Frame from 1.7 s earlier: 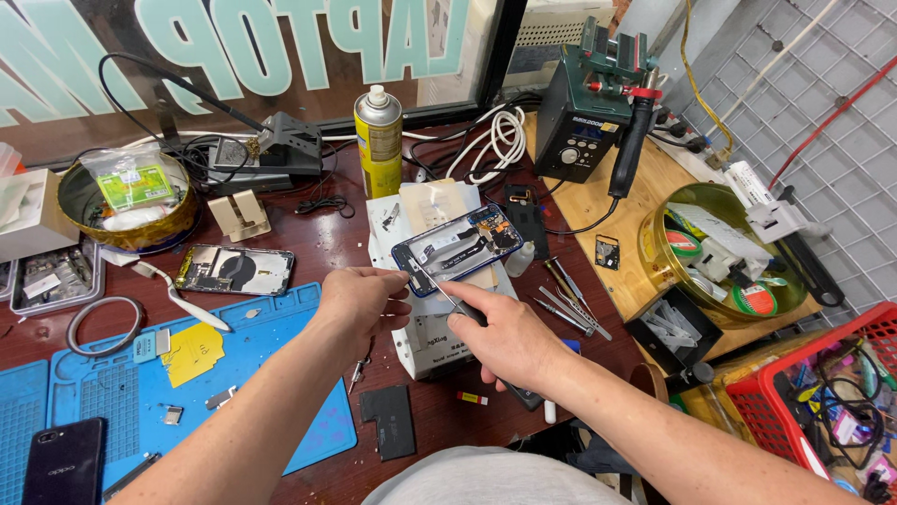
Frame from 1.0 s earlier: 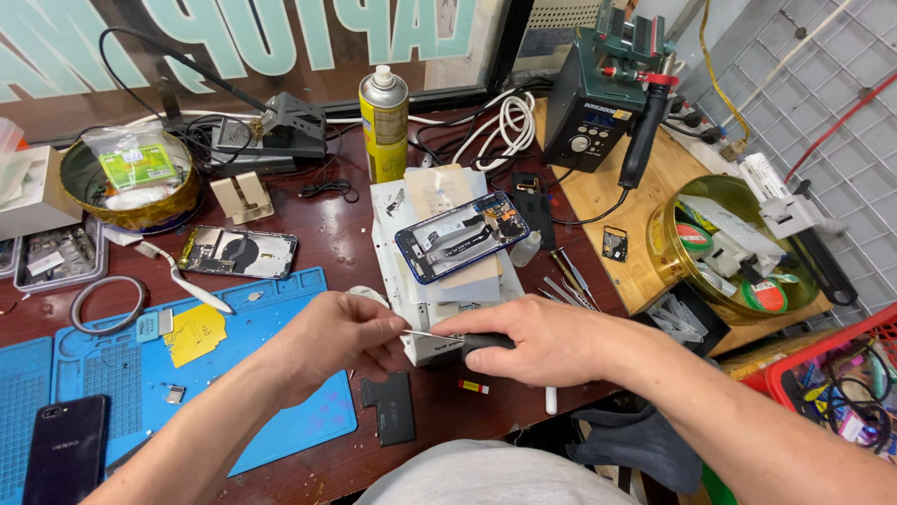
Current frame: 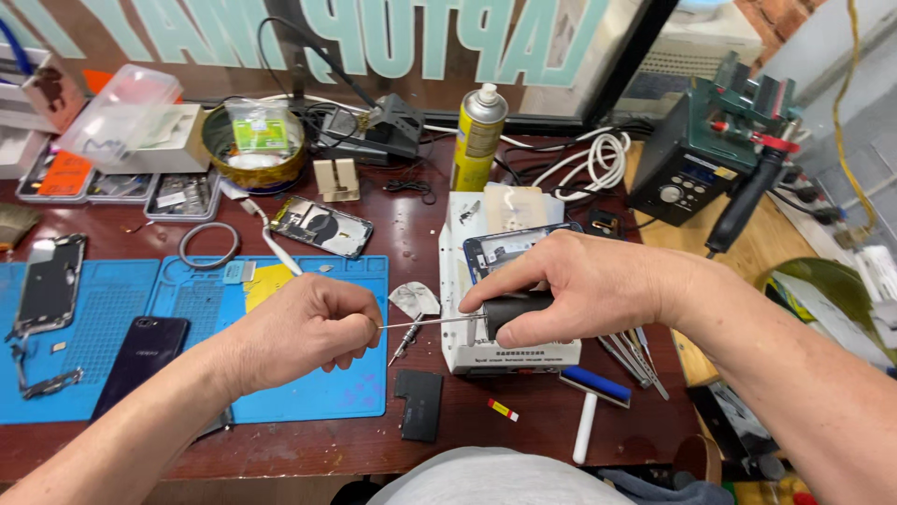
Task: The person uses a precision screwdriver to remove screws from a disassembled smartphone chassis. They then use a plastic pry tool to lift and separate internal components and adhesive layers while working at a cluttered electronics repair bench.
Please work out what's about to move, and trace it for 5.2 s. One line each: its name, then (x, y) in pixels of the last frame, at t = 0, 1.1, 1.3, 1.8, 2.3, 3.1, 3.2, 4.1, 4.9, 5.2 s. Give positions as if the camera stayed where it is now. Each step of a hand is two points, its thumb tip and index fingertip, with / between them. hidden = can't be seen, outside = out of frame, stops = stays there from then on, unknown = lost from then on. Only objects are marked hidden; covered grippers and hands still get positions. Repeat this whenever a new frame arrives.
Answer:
blue opened smartphone chassis: (519, 251) (519, 251) (519, 251) (519, 251) (519, 251) (507, 257) (513, 253) (542, 199) (505, 264) (501, 262)
black electric precision screwdriver: (516, 311) (466, 305) (462, 307) (450, 319) (503, 316) (623, 377) (628, 386) (597, 307) (598, 291) (603, 287)
black phone battery with printed label: (220, 421) (190, 404) (192, 402) (191, 399) (204, 366) stops
left hand: (370, 326)/(370, 353) (185, 394)/(182, 399) (187, 391)/(185, 395) (187, 385)/(180, 406) (265, 327)/(272, 295) (454, 239)/(456, 241) (461, 233)/(461, 237) (514, 255)/(517, 244) (432, 259)/(453, 268) (434, 258)/(439, 288)
right hand: (508, 342)/(460, 310) (454, 334)/(419, 301) (443, 336)/(416, 306) (433, 347)/(407, 310) (481, 335)/(462, 292) (595, 325)/(589, 301) (600, 332)/(594, 308) (569, 269)/(585, 256) (569, 268)/(582, 251) (579, 245)/(582, 251)

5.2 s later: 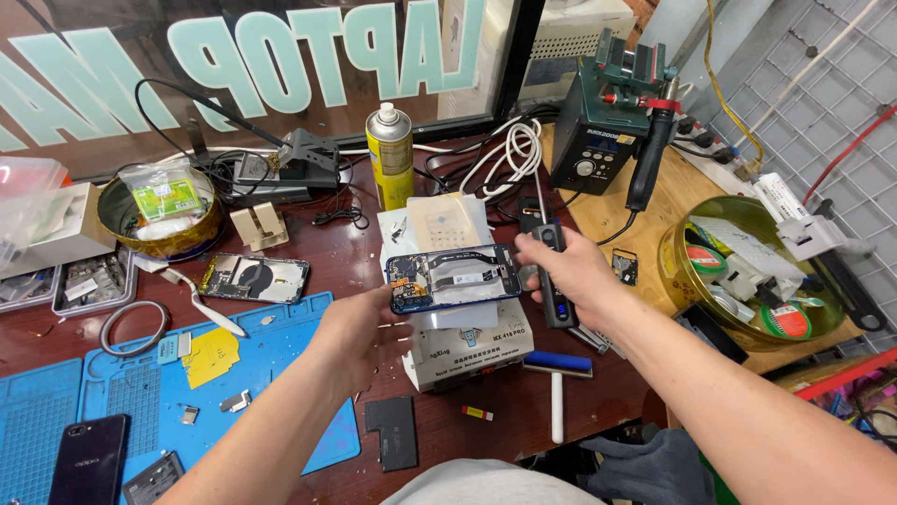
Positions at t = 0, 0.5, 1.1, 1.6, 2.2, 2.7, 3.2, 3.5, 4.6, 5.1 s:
blue opened smartphone chassis: (451, 278) (472, 272) (477, 274) (474, 272) (449, 275) (464, 272) (446, 260) (443, 260) (471, 263) (469, 260)
black electric precision screwdriver: (554, 275) (572, 375) (556, 382) (556, 356) (619, 295) (632, 271) (620, 293) (618, 302) (616, 219) (634, 264)
left hand: (388, 287)/(401, 315) (501, 305)/(457, 252) (507, 306)/(464, 261) (504, 306)/(464, 262) (509, 304)/(496, 262) (519, 304)/(512, 254) (500, 299)/(491, 282) (504, 306)/(497, 273) (234, 299)/(245, 298) (502, 290)/(504, 293)
right hand: (522, 241)/(527, 246) (537, 327)/(533, 291) (523, 332)/(523, 297) (518, 308)/(513, 279) (561, 281)/(535, 259) (577, 269)/(544, 246) (570, 280)/(542, 246) (563, 293)/(536, 258) (564, 230)/(519, 215) (581, 269)/(550, 242)

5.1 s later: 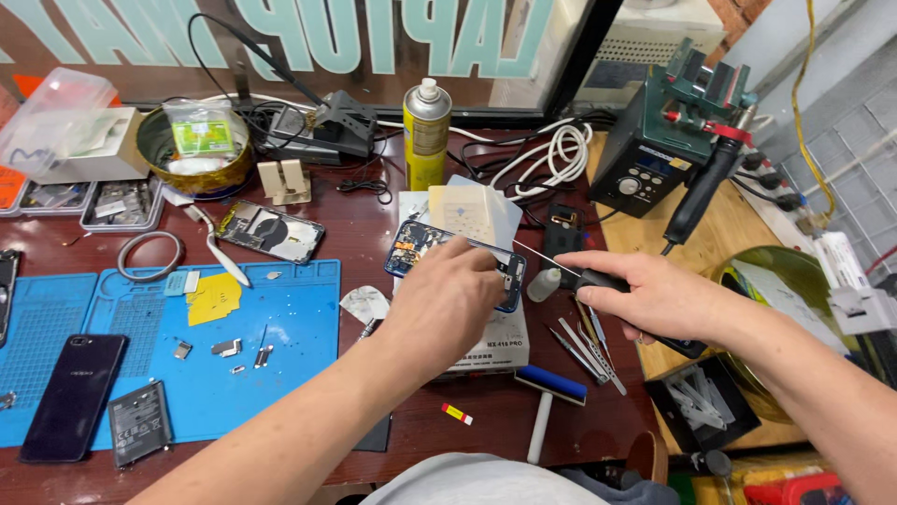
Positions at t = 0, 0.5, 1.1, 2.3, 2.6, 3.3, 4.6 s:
blue opened smartphone chassis: (455, 264) (457, 261) (456, 252) (455, 255) (494, 278) (494, 278) (450, 260)
black electric precision screwdriver: (631, 306) (641, 329) (626, 316) (618, 309) (618, 315) (576, 313) (580, 298)
left hand: (484, 301)/(487, 304) (515, 308)/(518, 303) (511, 308)/(507, 302) (512, 308)/(511, 308) (499, 251)/(501, 245) (420, 305)/(413, 293) (484, 325)/(475, 326)
right hand: (573, 298)/(550, 262) (583, 315)/(560, 277) (568, 308)/(546, 275) (570, 290)/(545, 249) (571, 315)/(534, 269) (557, 338)/(495, 290) (552, 305)/(533, 265)

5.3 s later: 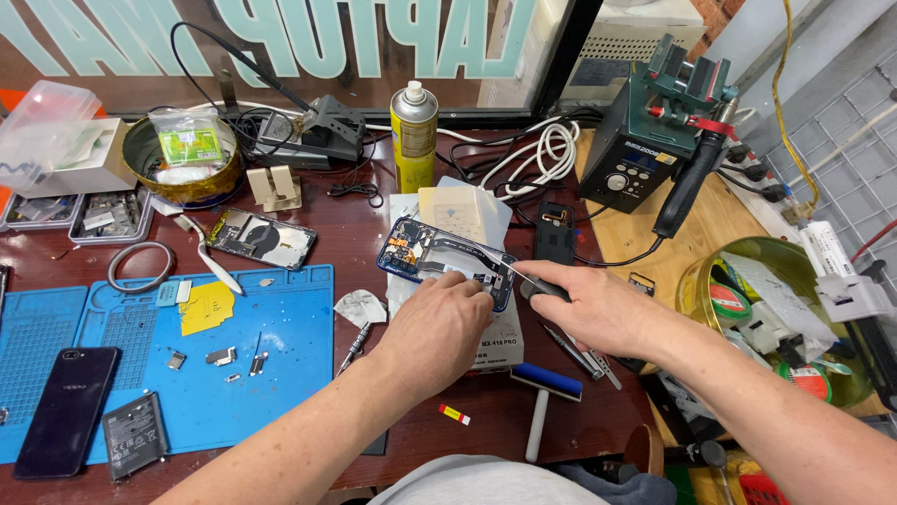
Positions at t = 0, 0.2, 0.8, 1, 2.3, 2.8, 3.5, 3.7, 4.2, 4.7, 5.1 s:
black electric precision screwdriver: (561, 302) (559, 301) (532, 278) (530, 277) (606, 313) (619, 323) (613, 325) (609, 337) (594, 345) (596, 334) (580, 310)
left hand: (480, 323)/(475, 324) (482, 323)/(473, 325) (480, 326)/(474, 327) (478, 327)/(473, 327) (485, 318)/(474, 320) (470, 320)/(479, 312) (471, 329)/(482, 320) (469, 317)/(481, 311) (486, 309)/(480, 314) (486, 321)/(483, 315) (417, 256)/(422, 250)
right hand: (533, 302)/(518, 269) (531, 302)/(515, 268) (504, 280)/(488, 249) (500, 279)/(485, 248) (559, 303)/(540, 272) (578, 317)/(556, 282) (568, 305)/(542, 271) (560, 312)/(537, 274) (547, 319)/(526, 279) (547, 309)/(527, 269) (553, 328)/(509, 280)

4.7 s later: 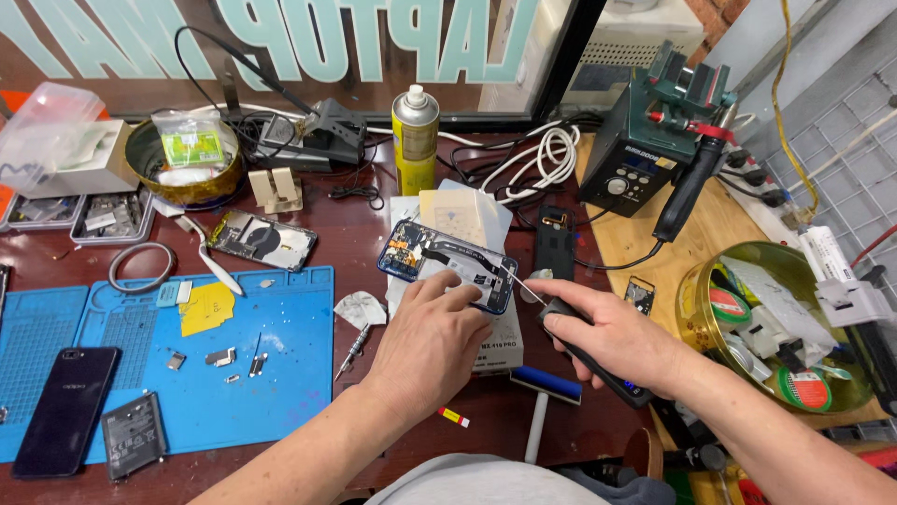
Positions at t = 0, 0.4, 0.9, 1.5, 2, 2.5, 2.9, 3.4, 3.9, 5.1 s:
black electric precision screwdriver: (591, 349) (575, 325) (554, 348) (561, 320) (557, 311) (556, 286) (510, 311) (498, 307) (447, 328) (504, 317)
left hand: (483, 336)/(480, 330) (415, 271)/(420, 265) (422, 349)/(416, 350) (397, 309)/(381, 307) (349, 270)/(354, 266) (327, 253)/(327, 268) (373, 235)/(375, 238) (357, 222)/(367, 222) (220, 340)/(220, 324) (364, 253)/(365, 243)
right hand: (543, 324)/(524, 284) (549, 343)/(505, 295) (540, 368)/(484, 331) (543, 344)/(488, 293) (539, 329)/(493, 281) (516, 286)/(498, 242) (457, 285)/(450, 260) (447, 281)/(429, 249) (400, 321)/(373, 292) (451, 289)/(442, 264)

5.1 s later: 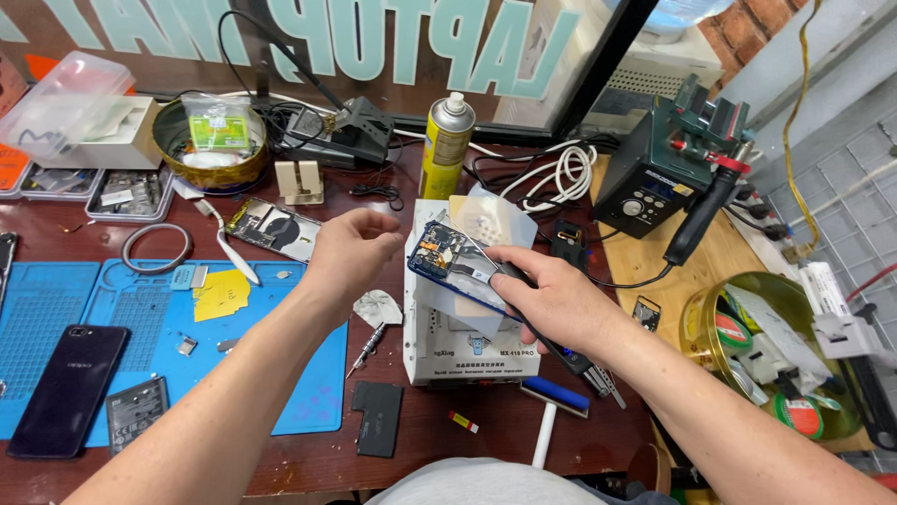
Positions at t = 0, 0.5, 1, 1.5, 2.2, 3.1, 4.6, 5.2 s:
black electric precision screwdriver: (542, 314) (544, 309) (546, 308) (552, 315) (550, 315) (538, 310) (550, 287) (550, 264)
left hand: (399, 240)/(398, 230) (470, 287)/(418, 207) (467, 301)/(421, 216) (465, 301)/(423, 214) (465, 301)/(423, 215) (467, 302)/(425, 219) (469, 302)/(428, 232) (472, 301)/(429, 229)
right hand: (494, 282)/(481, 257) (500, 282)/(488, 256) (500, 280)/(489, 255) (501, 292)/(498, 262) (498, 290)/(494, 264) (486, 283)/(483, 254) (500, 277)/(489, 245) (508, 265)/(485, 238)

